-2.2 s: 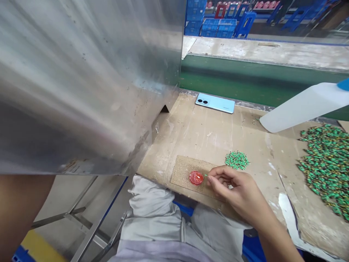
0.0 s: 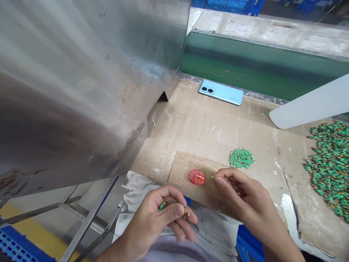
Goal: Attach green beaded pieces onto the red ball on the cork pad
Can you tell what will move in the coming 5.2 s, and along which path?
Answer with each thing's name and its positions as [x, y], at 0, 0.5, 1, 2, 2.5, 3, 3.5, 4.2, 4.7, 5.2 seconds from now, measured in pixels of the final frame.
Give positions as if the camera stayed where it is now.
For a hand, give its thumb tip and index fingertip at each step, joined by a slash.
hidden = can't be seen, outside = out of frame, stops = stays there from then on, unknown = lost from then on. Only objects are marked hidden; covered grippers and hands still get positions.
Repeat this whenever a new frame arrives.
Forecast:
small green bead piece: [213, 177] [207, 171] [206, 171] [207, 206] [201, 212] [201, 202] [195, 208] [194, 216] [194, 220] [195, 226]
handful of green and gold beaded pieces: [170, 207] [185, 203] [185, 204] [185, 208] [182, 211] [173, 206] [168, 209] [165, 215] [165, 216] hidden
left hand: [188, 202]/[182, 208] [190, 200]/[189, 201] [190, 201]/[191, 204] [186, 197]/[186, 199] [185, 194]/[183, 205] [192, 205]/[193, 203] [195, 209]/[192, 209] [198, 218]/[198, 214] [195, 219]/[197, 221] [200, 229]/[195, 227]
right hand: [217, 178]/[215, 185] [213, 172]/[209, 174] [210, 171]/[208, 175] [209, 206]/[207, 213] [203, 212]/[201, 217] [203, 201]/[200, 208] [197, 207]/[196, 214] [196, 212]/[196, 224] [195, 215]/[195, 228] [196, 227]/[194, 232]

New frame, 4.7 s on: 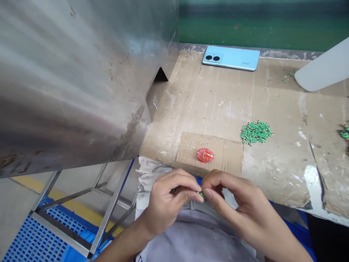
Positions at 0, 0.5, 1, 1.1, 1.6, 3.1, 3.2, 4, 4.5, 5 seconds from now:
small green bead piece: [202, 194] [203, 198] [204, 204] [207, 202] [209, 195] hidden hidden hidden hidden hidden
handful of green and gold beaded pieces: [173, 191] hidden hidden hidden [181, 196] hidden hidden [190, 185] [187, 203] hidden
small green bead piece: hidden hidden hidden hidden hidden hidden hidden hidden [247, 139] [266, 144]
left hand: [204, 193]/[205, 194] [208, 201]/[203, 200] [210, 205]/[202, 205] [212, 205]/[204, 204] [204, 200]/[210, 196] [202, 181]/[197, 190] [202, 181]/[197, 190] [200, 190]/[200, 185] [201, 182]/[206, 195] [209, 185]/[215, 196]
right hand: [202, 189]/[203, 200] [204, 199]/[202, 204] [207, 207]/[207, 212] [207, 203]/[209, 208] [219, 200]/[210, 204] unknown

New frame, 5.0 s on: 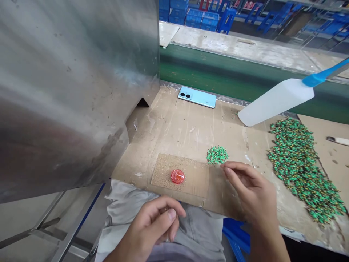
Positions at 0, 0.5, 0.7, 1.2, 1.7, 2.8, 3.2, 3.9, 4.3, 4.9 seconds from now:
handful of green and gold beaded pieces: hidden hidden hidden hidden hidden [149, 181] [150, 182] [151, 184] [156, 194] hidden
small green bead piece: [223, 167] [186, 212] [186, 215] hidden hidden [183, 178] [191, 173] [186, 169] [197, 167] [172, 212]
left hand: [178, 209]/[184, 220] [185, 212]/[193, 228] [183, 215]/[194, 226] [178, 212]/[182, 226] [174, 205]/[178, 218] [154, 184]/[157, 178] [151, 183]/[157, 181] [151, 183]/[154, 183] [160, 193]/[157, 190] [177, 215]/[173, 212]
right hand: [226, 170]/[223, 169] [191, 214]/[186, 218] [191, 215]/[186, 219] [189, 212]/[182, 217] [184, 205]/[178, 211] [185, 181]/[184, 185] [193, 176]/[192, 181] [189, 168]/[189, 174] [198, 173]/[197, 177] [176, 212]/[176, 221]

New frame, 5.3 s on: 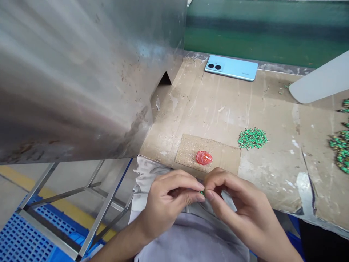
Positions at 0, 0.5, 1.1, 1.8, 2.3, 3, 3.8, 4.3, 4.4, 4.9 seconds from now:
handful of green and gold beaded pieces: hidden hidden hidden [182, 197] [181, 199] [178, 201] [184, 193] [179, 176] [180, 177] [184, 182]
small green bead piece: [202, 192] [205, 200] [206, 206] [205, 208] [206, 211] [209, 201] [207, 197] hidden hidden hidden
left hand: [209, 198]/[207, 194] [209, 199]/[209, 202] [212, 209]/[208, 208] [212, 211]/[204, 210] [208, 211]/[207, 214] [203, 202]/[209, 203] [202, 200]/[203, 202] [188, 179]/[187, 170] [187, 177]/[185, 167] [195, 184]/[195, 186]
right hand: [205, 189]/[206, 200] [207, 197]/[209, 211] [207, 207]/[206, 216] [204, 207]/[207, 217] [208, 212]/[209, 219] [219, 208]/[210, 212] [213, 205]/[209, 208] [322, 152]/[326, 150] [296, 151]/[294, 150] [248, 149]/[244, 150]

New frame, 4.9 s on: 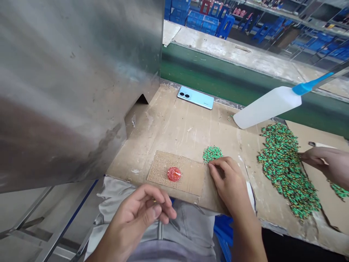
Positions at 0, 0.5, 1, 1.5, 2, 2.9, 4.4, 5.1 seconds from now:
handful of green and gold beaded pieces: [153, 203] [156, 208] [159, 213] [160, 213] [160, 212] hidden [144, 194] [143, 186]
small green bead piece: hidden hidden [208, 167] [206, 166] [206, 164] hidden [180, 175] [186, 177]
left hand: [163, 204]/[162, 207] [167, 201]/[166, 213] [174, 206]/[181, 213] [176, 208]/[182, 216] [175, 207]/[181, 215] [173, 202]/[167, 227] [150, 198]/[153, 190] [150, 186]/[149, 179]
right hand: [210, 165]/[208, 166] [211, 166]/[210, 168] [211, 170]/[209, 169] [210, 169]/[208, 167] [209, 166]/[207, 167] [181, 211]/[172, 210] [184, 178]/[182, 183] [189, 179]/[187, 185]

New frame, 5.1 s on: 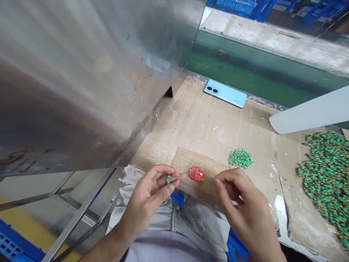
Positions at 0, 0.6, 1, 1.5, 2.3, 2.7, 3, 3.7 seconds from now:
handful of green and gold beaded pieces: [168, 180] [168, 182] [170, 182] [176, 185] [192, 199] [191, 203] [189, 201] [193, 211]
small green bead piece: [213, 178] [203, 190] [201, 190] [212, 190] [208, 202] [204, 204] [203, 208] [196, 211]
left hand: [174, 181]/[174, 174] [170, 183]/[181, 179] [172, 183]/[184, 178] [180, 188]/[186, 176] [195, 200]/[197, 193] [204, 211]/[195, 200] [202, 211]/[198, 195] [206, 224]/[199, 209]
right hand: [216, 181]/[214, 187] [207, 191]/[205, 197] [205, 191]/[204, 197] [215, 193]/[214, 202] [209, 203]/[209, 212] [205, 207]/[204, 213] [204, 212]/[203, 217] [199, 210]/[200, 222]

